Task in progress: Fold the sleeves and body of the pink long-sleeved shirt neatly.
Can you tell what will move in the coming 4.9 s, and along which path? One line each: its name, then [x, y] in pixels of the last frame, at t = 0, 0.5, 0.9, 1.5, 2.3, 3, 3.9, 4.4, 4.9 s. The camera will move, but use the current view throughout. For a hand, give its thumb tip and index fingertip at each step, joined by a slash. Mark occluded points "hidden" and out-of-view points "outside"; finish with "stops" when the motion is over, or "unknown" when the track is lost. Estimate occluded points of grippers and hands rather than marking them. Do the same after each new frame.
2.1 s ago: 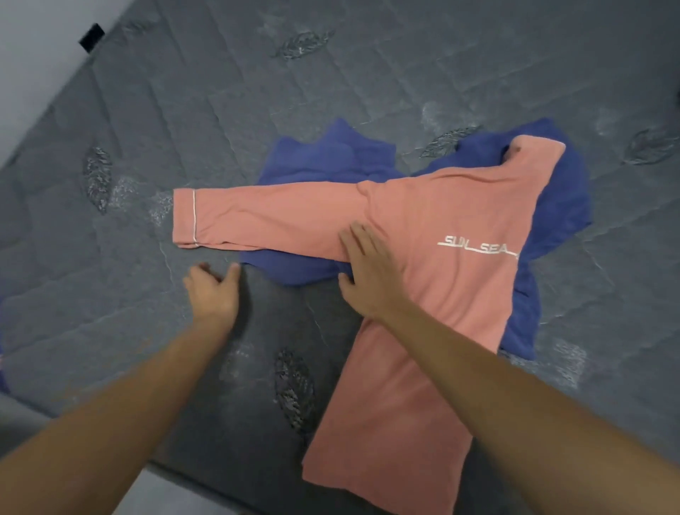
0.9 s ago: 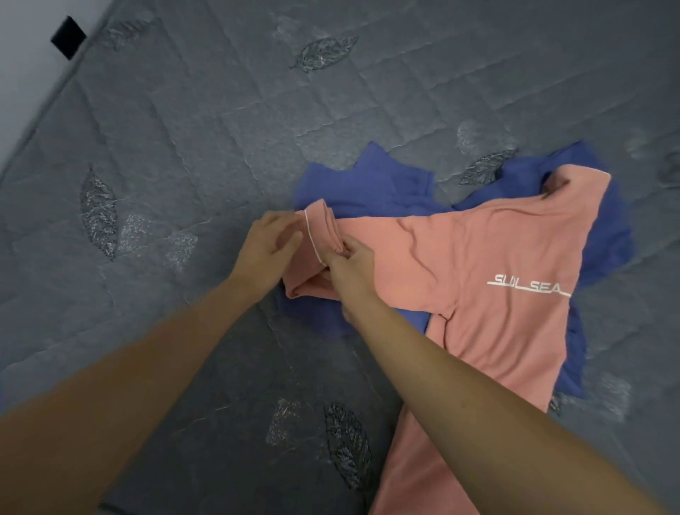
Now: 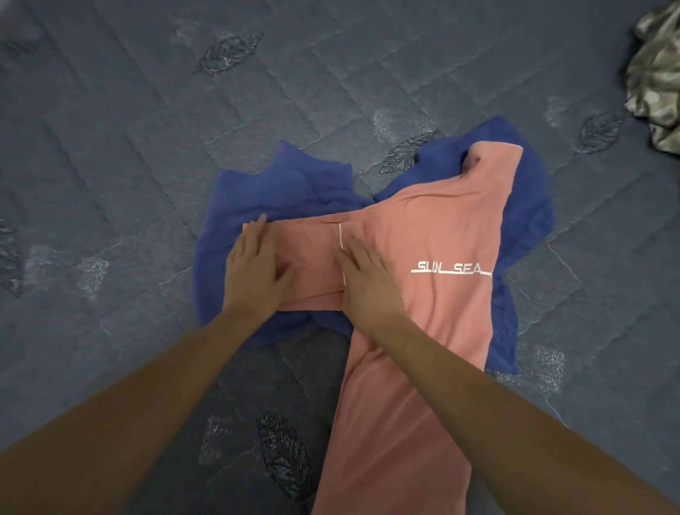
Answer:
pink long-sleeved shirt: [420, 319] [412, 322] [410, 296] [412, 324] [442, 324] [421, 351] [428, 384] [453, 378] [443, 305]
left hand: [295, 267]/[274, 229] [265, 254]/[255, 263] [268, 283]/[264, 289] [343, 275]/[335, 270] [445, 287]/[437, 247] [391, 344]/[380, 300] [354, 503]/[350, 497] [376, 450]/[362, 438] [393, 303]/[390, 308]
right hand: [357, 285]/[341, 253] [298, 240]/[302, 244] [236, 238]/[256, 243] [341, 211]/[345, 222] [463, 276]/[464, 241] [460, 347]/[479, 304] [452, 504]/[448, 491] [493, 474]/[506, 469] [509, 324]/[508, 333]

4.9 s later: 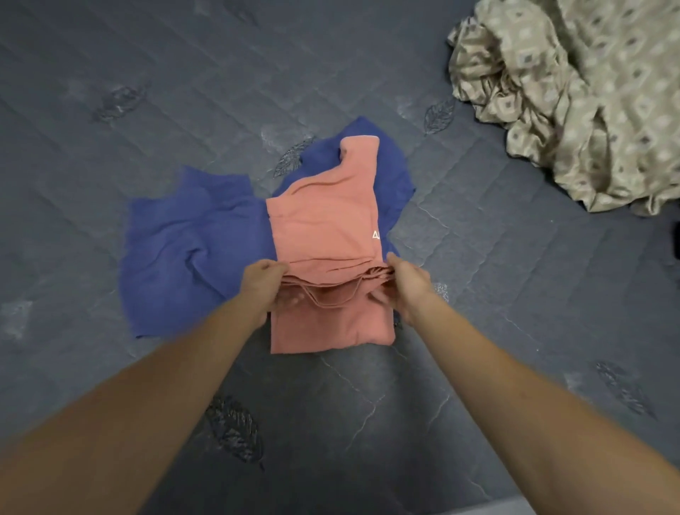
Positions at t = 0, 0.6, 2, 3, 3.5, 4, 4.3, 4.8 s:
pink long-sleeved shirt: [329, 260] [332, 263] [346, 258] [336, 228] [340, 227] [338, 227] [340, 228] [353, 244]
left hand: [291, 268]/[292, 274] [300, 315]/[276, 326] [287, 242]/[290, 251] [327, 228]/[302, 202] [315, 232]/[285, 240] [309, 232]/[277, 246] [308, 228]/[282, 253] [320, 239]/[297, 260]
right hand: [381, 262]/[382, 269] [364, 314]/[381, 320] [392, 243]/[398, 247] [344, 224]/[345, 196] [364, 224]/[389, 220] [364, 225]/[379, 230] [365, 216]/[377, 223] [383, 235]/[384, 229]

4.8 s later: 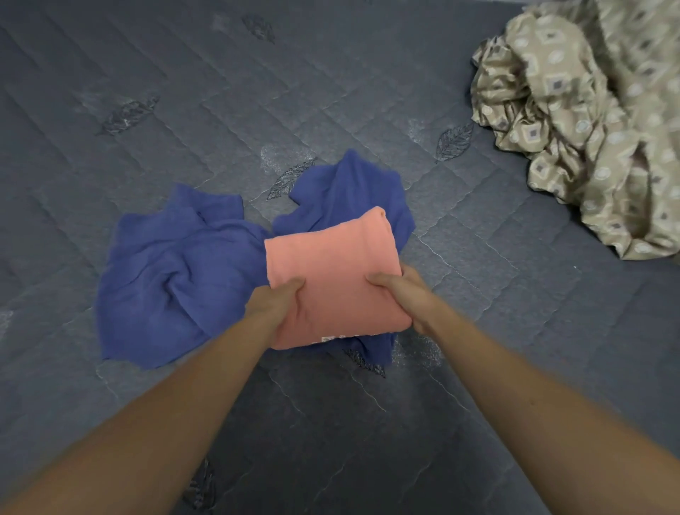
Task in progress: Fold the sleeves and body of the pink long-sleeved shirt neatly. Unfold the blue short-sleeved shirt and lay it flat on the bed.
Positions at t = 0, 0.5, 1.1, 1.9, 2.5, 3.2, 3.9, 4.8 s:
pink long-sleeved shirt: [336, 281] [410, 290] [559, 306] [563, 310] [573, 306] stops
blue floral short-sleeved shirt: [186, 278] [186, 278] [186, 278] [186, 278] [186, 278] [211, 280] [270, 243] [270, 326]
left hand: [300, 274]/[278, 291] [384, 276]/[367, 278] [548, 285]/[541, 293] [561, 315]/[545, 285] [303, 296]/[295, 260] [239, 357]/[236, 324] [210, 170]/[210, 183] [198, 384]/[219, 361]
right hand: [368, 276]/[372, 267] [456, 284]/[454, 270] [609, 311]/[612, 300] [606, 318]/[608, 288] [371, 293]/[380, 260] [291, 353]/[302, 325] [312, 219]/[324, 212] [331, 380]/[335, 370]

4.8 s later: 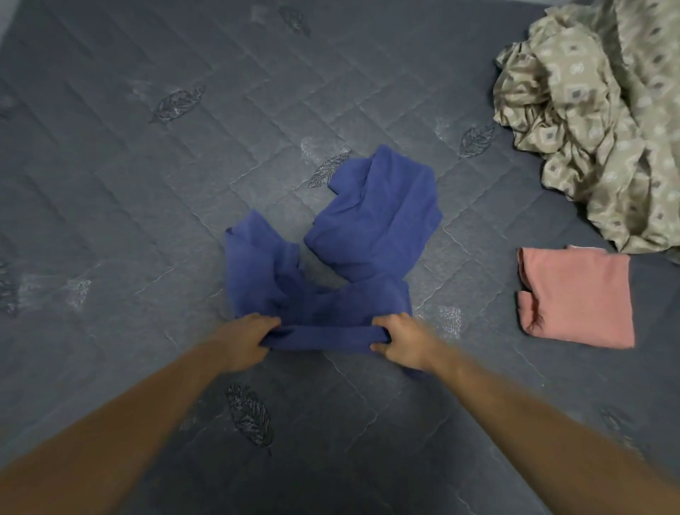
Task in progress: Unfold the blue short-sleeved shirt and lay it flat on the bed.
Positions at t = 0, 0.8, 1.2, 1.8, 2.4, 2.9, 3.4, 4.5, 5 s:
blue floral short-sleeved shirt: [313, 303] [316, 337] [333, 315] [352, 293] [339, 305] [338, 295] [338, 283] [333, 251] [341, 180]
left hand: [262, 347]/[275, 330] [267, 280]/[247, 287] [218, 265]/[202, 279] [201, 287]/[192, 289] [311, 257]/[302, 239] [305, 215]/[307, 218] [333, 195]/[341, 195] [285, 208]/[277, 218] [158, 5]/outside
right hand: [374, 347]/[377, 339] [273, 280]/[284, 259] [322, 241]/[320, 234] [430, 251]/[427, 237] [348, 268]/[337, 244] [389, 278]/[388, 272] [354, 246]/[350, 220] [462, 261]/[462, 255] outside

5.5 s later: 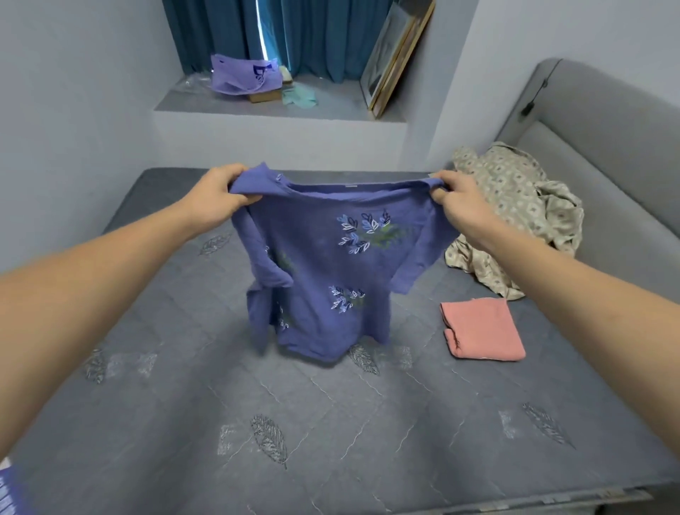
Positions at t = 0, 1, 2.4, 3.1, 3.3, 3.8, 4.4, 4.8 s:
blue floral short-sleeved shirt: [329, 260] [349, 285] [346, 400] outside [256, 506] [267, 412] [263, 426] [292, 434]
left hand: [256, 195]/[252, 193] [248, 175]/[232, 186] [228, 313]/[202, 332] [339, 370]/[334, 389] [356, 383]/[345, 403] [188, 281]/[189, 303] [1, 226]/[24, 245] outside
right hand: [435, 194]/[422, 195] [481, 181]/[484, 180] [574, 302]/[564, 296] [373, 514]/[372, 434] outside/[298, 414] [348, 459]/[384, 467] [459, 361]/[455, 385] [521, 306]/[523, 344]

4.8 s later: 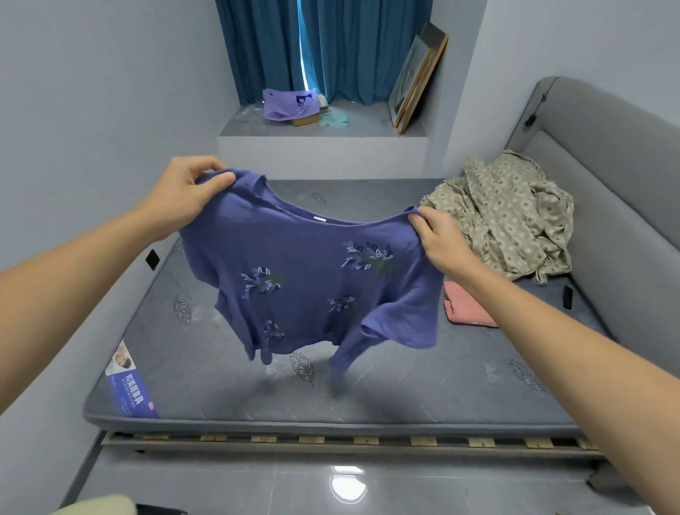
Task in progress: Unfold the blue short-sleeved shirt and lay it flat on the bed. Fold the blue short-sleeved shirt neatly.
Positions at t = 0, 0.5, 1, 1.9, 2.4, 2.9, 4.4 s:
blue floral short-sleeved shirt: [313, 276] [333, 301] [341, 328] [338, 322] [337, 337] [337, 337] [327, 327]
left hand: [232, 175]/[234, 183] [242, 207]/[243, 219] [270, 229]/[273, 237] [310, 246]/[308, 249] [318, 278]/[316, 272] [330, 301]/[326, 288] [397, 300]/[395, 294]
right hand: [413, 215]/[416, 234] [445, 209]/[456, 233] [419, 240]/[431, 242] [373, 253]/[376, 253] [365, 274]/[365, 266] [376, 288]/[377, 273] [404, 272]/[409, 272]

